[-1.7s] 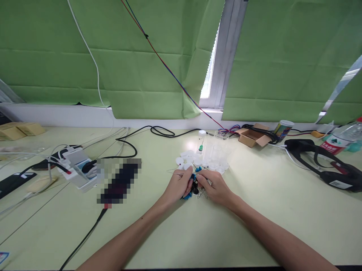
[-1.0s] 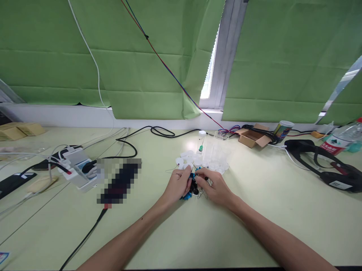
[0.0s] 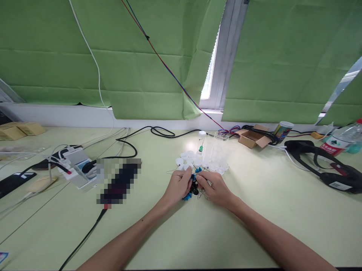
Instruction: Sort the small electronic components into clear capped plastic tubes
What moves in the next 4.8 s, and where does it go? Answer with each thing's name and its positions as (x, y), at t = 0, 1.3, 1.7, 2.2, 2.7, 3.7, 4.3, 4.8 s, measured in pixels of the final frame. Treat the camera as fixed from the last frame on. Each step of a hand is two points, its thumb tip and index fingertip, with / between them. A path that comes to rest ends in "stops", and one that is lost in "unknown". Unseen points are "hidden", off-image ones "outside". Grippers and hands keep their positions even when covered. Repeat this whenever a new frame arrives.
right hand: (198, 176)/(201, 189) (195, 181)/(194, 175) (197, 178)/(195, 181) (196, 180)/(193, 178) (196, 179)/(193, 180) (195, 181)/(194, 176) (197, 178)/(200, 187) (194, 182)/(193, 175)

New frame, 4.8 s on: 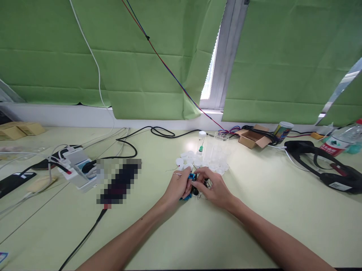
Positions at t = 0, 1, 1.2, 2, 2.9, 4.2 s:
left hand: (191, 167)/(186, 189) (192, 167)/(187, 191) (192, 167)/(186, 190) (191, 167)/(186, 191) (193, 168)/(186, 192) (200, 172)/(192, 189)
right hand: (194, 183)/(194, 176) (197, 178)/(196, 181) (194, 183)/(194, 179) (195, 181)/(195, 180) (197, 179)/(199, 188) (196, 181)/(203, 186)

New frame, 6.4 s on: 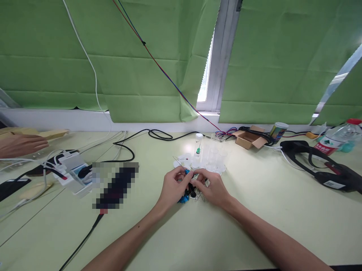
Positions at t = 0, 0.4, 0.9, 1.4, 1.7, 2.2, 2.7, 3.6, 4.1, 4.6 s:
clear plastic tube: hidden hidden hidden hidden hidden hidden hidden hidden (200, 155) (188, 148)
bunch of blue capacitors: (187, 172) (188, 173) (193, 180) (192, 178) (192, 178) (196, 181) (194, 180) hidden hidden hidden
left hand: (193, 172)/(188, 178) (195, 173)/(189, 178) (200, 181)/(198, 184) (199, 180)/(197, 179) (198, 179)/(199, 175) (199, 184)/(204, 183) (198, 183)/(201, 175) (195, 166)/(200, 158) (205, 157)/(206, 153) (195, 151)/(191, 143)
right hand: (193, 180)/(191, 176) (198, 175)/(196, 171) (199, 175)/(198, 175) (202, 173)/(202, 178) (202, 172)/(202, 175) (202, 168)/(198, 171) (202, 167)/(201, 171) (204, 172)/(204, 179) stops

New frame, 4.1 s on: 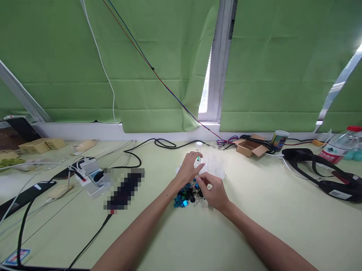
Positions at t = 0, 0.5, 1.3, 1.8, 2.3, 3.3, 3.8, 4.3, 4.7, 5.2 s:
clear plastic tube: (199, 161) (187, 155) (179, 177) (185, 182) stops
left hand: (203, 163)/(204, 159) (192, 157)/(189, 150) (181, 176)/(186, 168) (188, 183)/(192, 176) (190, 182)/(192, 174) stops
right hand: (198, 178)/(198, 185) (199, 178)/(199, 185) (208, 167)/(209, 175) (207, 166)/(208, 175) (199, 172)/(202, 179) (195, 176)/(199, 182) (200, 170)/(202, 179) (197, 172)/(199, 181) (195, 173)/(198, 183) (195, 175)/(197, 183)

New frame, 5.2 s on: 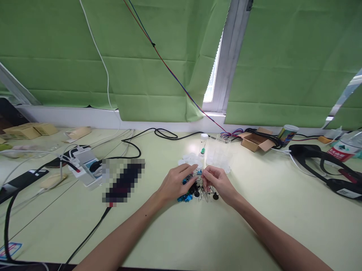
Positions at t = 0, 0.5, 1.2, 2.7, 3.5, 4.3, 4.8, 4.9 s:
clear plastic tube: (190, 178) (190, 178) (191, 179) (191, 181) (182, 167) (174, 165) (173, 163) (173, 163)
left hand: (195, 177)/(199, 167) (195, 178)/(200, 168) (194, 179)/(200, 170) (196, 183)/(202, 176) (189, 166)/(187, 157) (177, 157)/(174, 154) (183, 163)/(178, 157) (183, 163)/(177, 157)
right hand: (202, 170)/(204, 179) (202, 170)/(205, 180) (201, 173)/(203, 180) (198, 179)/(207, 184) (201, 173)/(210, 181) (197, 178)/(201, 183) (201, 178)/(199, 180) (201, 180)/(198, 181)

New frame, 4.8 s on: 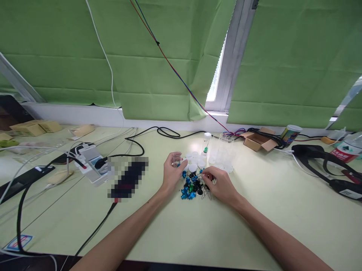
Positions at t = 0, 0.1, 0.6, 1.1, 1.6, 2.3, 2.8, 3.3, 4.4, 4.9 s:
clear plastic tube: (177, 160) (177, 160) (178, 162) (178, 162) (179, 162) (179, 162) (179, 162) (179, 162) (191, 166) (194, 169)
small component with thin wire leads: hidden hidden hidden hidden hidden hidden (197, 187) (199, 178) (210, 168) (206, 170)
left hand: (187, 161)/(182, 155) (187, 161)/(181, 155) (187, 163)/(183, 158) (186, 164)/(183, 159) (186, 164)/(183, 160) (186, 164)/(184, 160) (186, 164)/(184, 160) (185, 163)/(184, 161) (192, 170)/(197, 162) (193, 172)/(199, 166)
right hand: (204, 176)/(203, 178) (205, 177)/(202, 179) (210, 185)/(206, 187) (206, 188)/(203, 189) (199, 192)/(199, 191) (199, 190)/(198, 191) (201, 187)/(200, 192) (201, 181)/(202, 186) (217, 162)/(217, 170) (211, 166)/(211, 174)

